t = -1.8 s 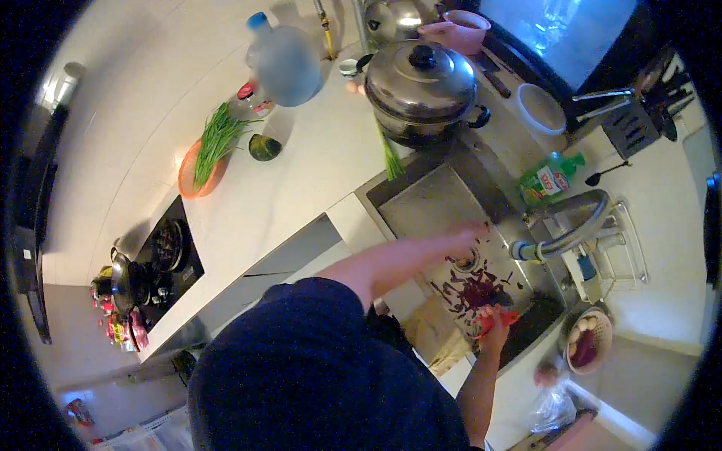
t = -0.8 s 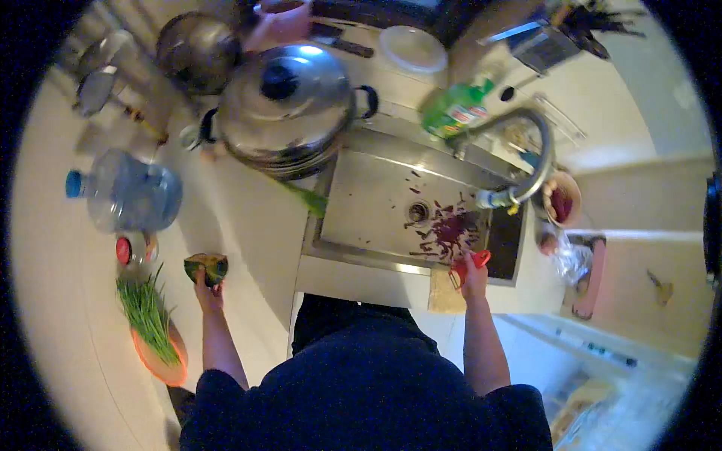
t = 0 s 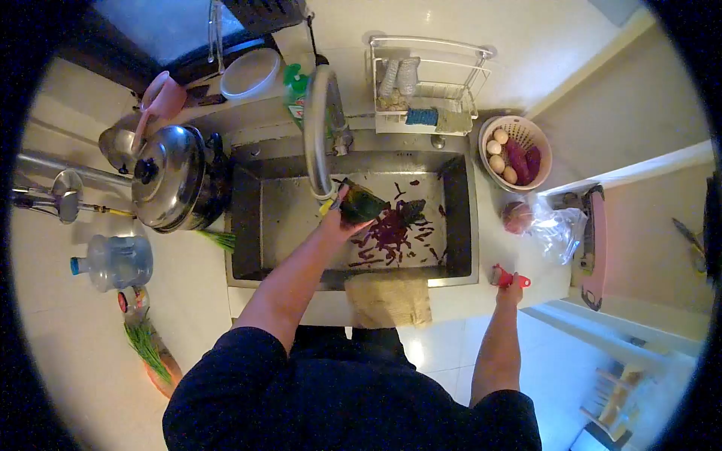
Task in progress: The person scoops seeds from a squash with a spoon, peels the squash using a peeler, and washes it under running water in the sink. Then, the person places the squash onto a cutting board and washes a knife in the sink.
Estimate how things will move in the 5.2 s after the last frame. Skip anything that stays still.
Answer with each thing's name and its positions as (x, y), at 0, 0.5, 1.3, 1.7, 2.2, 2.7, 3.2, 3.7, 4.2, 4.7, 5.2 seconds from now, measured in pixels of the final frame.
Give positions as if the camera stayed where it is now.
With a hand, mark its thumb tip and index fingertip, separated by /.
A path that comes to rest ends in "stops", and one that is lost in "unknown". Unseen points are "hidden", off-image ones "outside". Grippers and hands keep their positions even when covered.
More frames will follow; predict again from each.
green squash piece: (362, 204) (352, 206) (322, 205) (321, 196) (349, 210) (324, 201) (322, 214) (326, 219) (376, 218) (358, 218) (325, 241)
left hand: (344, 188)/(361, 193) (336, 204)/(340, 203) (321, 195)/(327, 196) (319, 205)/(305, 185) (342, 201)/(340, 192) (320, 214)/(317, 181) (309, 197)/(318, 190) (319, 195)/(333, 204) (359, 226)/(368, 215) (361, 214)/(359, 215) (311, 231)/(329, 233)
right hand: (517, 273)/(513, 275) (454, 241)/(458, 234) (338, 190)/(341, 188) (341, 200)/(345, 196) (367, 199)/(371, 196) (332, 231)/(351, 197) (334, 195)/(329, 192) (343, 199)/(344, 198) (423, 271)/(423, 267) (447, 281)/(448, 276) (460, 189)/(463, 181)

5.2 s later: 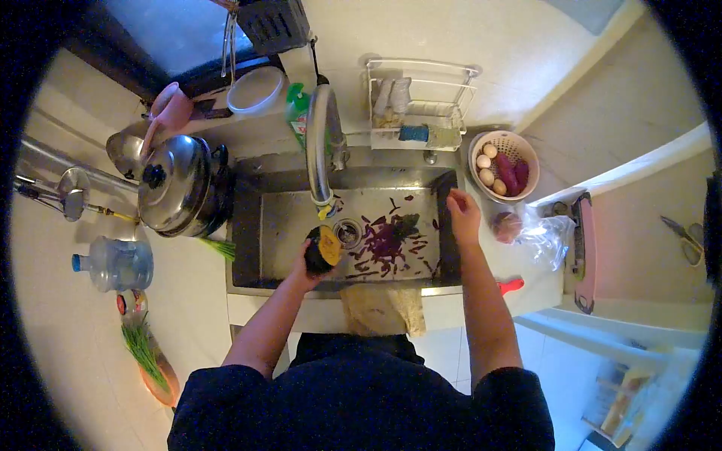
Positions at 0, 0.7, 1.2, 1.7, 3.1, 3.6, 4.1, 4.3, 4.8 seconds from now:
green squash piece: (323, 249) (305, 256) (303, 252) (306, 247) (333, 246) (338, 247) (333, 252) (329, 247) (332, 245)
metal spoon: hidden hidden outside (441, 103) hidden hidden hidden hidden hidden
left hand: (310, 239)/(327, 242) (292, 251)/(305, 250) (292, 246)/(307, 247) (291, 239)/(310, 242) (331, 230)/(338, 233) (338, 232)/(342, 232) (337, 230)/(344, 239) (333, 226)/(340, 231) (333, 229)/(336, 225)
right hand: (449, 199)/(452, 191) (413, 131)/(414, 124) outside (467, 56)/(465, 61) (354, 245)/(354, 240) (354, 248)/(354, 244) (348, 250)/(351, 247) (349, 246)/(352, 248) (350, 252)/(353, 251)

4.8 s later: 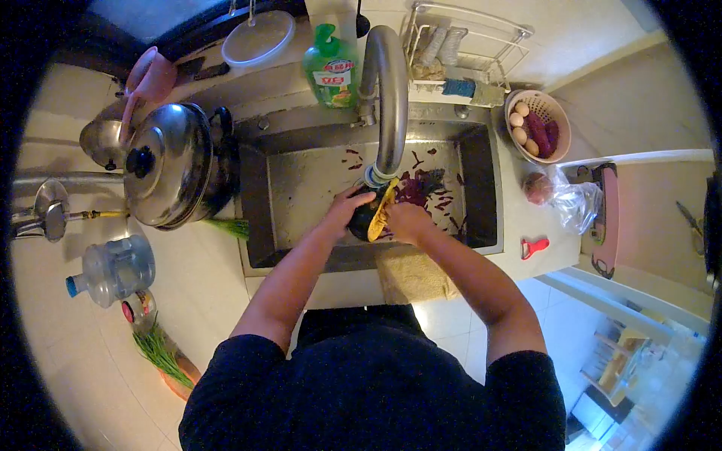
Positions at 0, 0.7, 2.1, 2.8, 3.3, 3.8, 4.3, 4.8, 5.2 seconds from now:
green squash piece: (371, 213) (360, 202) (355, 219) (353, 205) (359, 213) (346, 200) (354, 206) (344, 206) (354, 210)
metal spoon: hidden (373, 229) hidden (368, 208) (386, 208) (401, 208) (403, 205) (404, 202) (397, 205)
left hand: (373, 196)/(372, 190) (361, 193)/(356, 175) (359, 241)/(353, 197) (357, 228)/(349, 183) (360, 226)/(362, 192) (346, 218)/(337, 178) (354, 229)/(355, 185) (345, 221)/(334, 188) (356, 228)/(356, 190)
right hand: (391, 220)/(394, 218) (373, 228)/(380, 237) (355, 218)/(362, 223) (368, 216)/(376, 215) (362, 215)/(369, 215) (400, 208)/(405, 215) (367, 217)/(376, 220) (402, 213)/(407, 215) (363, 213)/(367, 216)

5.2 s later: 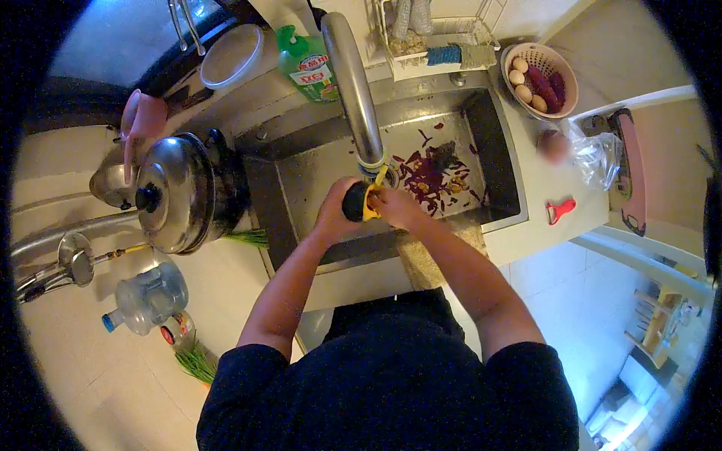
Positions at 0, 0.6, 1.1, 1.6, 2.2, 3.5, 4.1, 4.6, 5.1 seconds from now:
metal spoon: (406, 189) (391, 198) hidden hidden hidden hidden (395, 200) (402, 196) (414, 195)
left hand: (366, 220)/(357, 182) (358, 217)/(342, 182) (371, 221)/(360, 186) (379, 221)/(362, 184) (368, 212)/(350, 178) (374, 219)/(362, 187) (363, 218)/(347, 179) (352, 221)/(334, 182) (360, 230)/(342, 188)
right hand: (371, 203)/(377, 205) (393, 205)/(403, 207) (393, 215)/(395, 214) (398, 212)/(400, 212) (406, 198)/(414, 202) (400, 203)/(409, 199) (401, 206)/(405, 201) (406, 204)/(413, 200) (412, 197)/(421, 196)

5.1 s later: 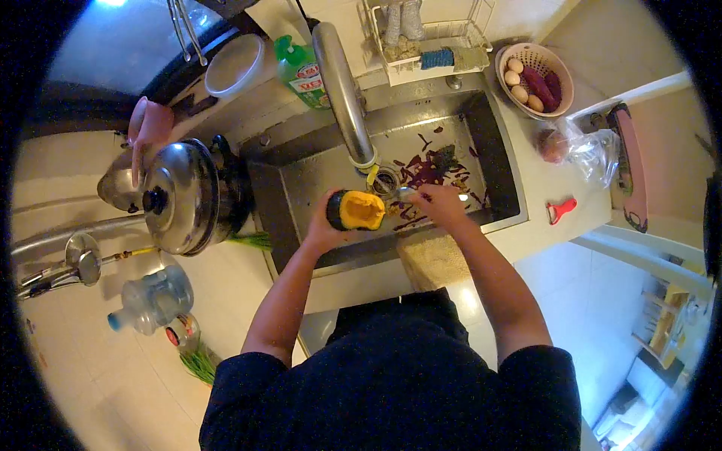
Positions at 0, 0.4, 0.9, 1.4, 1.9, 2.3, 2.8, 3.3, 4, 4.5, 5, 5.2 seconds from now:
green squash piece: (355, 211) (363, 210) (358, 204) (359, 211) (358, 217) (357, 213) (360, 212) (370, 209) (369, 212) (368, 208) (355, 201) (346, 204)
metal spoon: (411, 196) (400, 200) (387, 204) (409, 192) (365, 213) (369, 215) (368, 209) (399, 206) (380, 203) (383, 208) (388, 206) (414, 194)
left hand: (358, 231)/(341, 190) (366, 227)/(353, 192) (361, 221)/(347, 185) (358, 234)/(346, 188) (367, 244)/(359, 196) (363, 239)/(351, 191) (372, 240)/(359, 192) (374, 228)/(362, 190) (367, 232)/(361, 191) (370, 230)/(359, 188) (352, 218)/(341, 185) (341, 218)/(338, 201)
right hand: (409, 198)/(418, 198) (381, 215)/(393, 210) (393, 209)/(403, 208) (414, 198)/(421, 199) (366, 216)/(376, 219) (372, 217)/(382, 224) (367, 213)/(377, 218) (396, 213)/(406, 211) (383, 210)/(393, 205) (388, 213)/(397, 208) (401, 206)/(405, 209) (416, 200)/(424, 204)

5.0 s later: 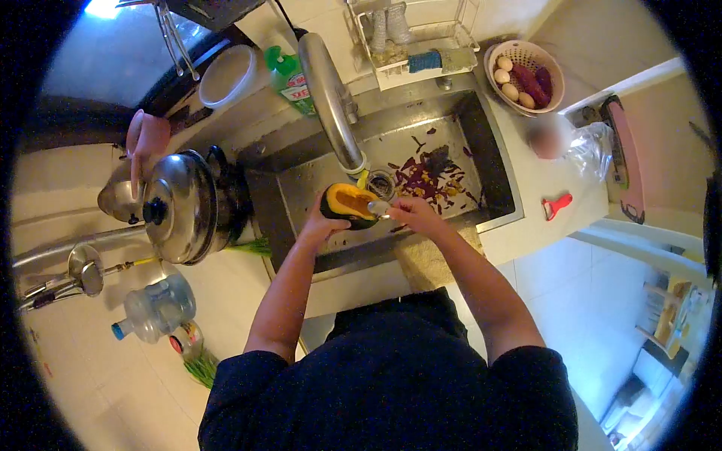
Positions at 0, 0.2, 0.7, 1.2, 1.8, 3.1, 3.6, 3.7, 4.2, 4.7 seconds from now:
green squash piece: (350, 205) (341, 208) (371, 194) (397, 164) (349, 194) (371, 184) (372, 192) (372, 190) (356, 213) (347, 231)
metal spoon: (382, 209) (407, 196) (484, 204) (539, 196) (535, 202) stops
left hand: (347, 222)/(335, 190) (337, 223)/(334, 206) (360, 191)/(366, 191) (383, 152)/(388, 154) (337, 179)/(352, 177) (373, 182)/(358, 167) (362, 179)/(378, 183) (363, 178)/(379, 182) (348, 207)/(360, 210) (344, 229)/(352, 226)
right hand: (395, 209)/(399, 212) (410, 202)/(419, 205) (481, 214)/(482, 209) (533, 206)/(545, 198) (353, 173)/(351, 154) (381, 166)/(381, 163) (392, 160)/(391, 154) (385, 145)/(383, 141) (336, 121)/(336, 116) (456, 172)/(461, 166)

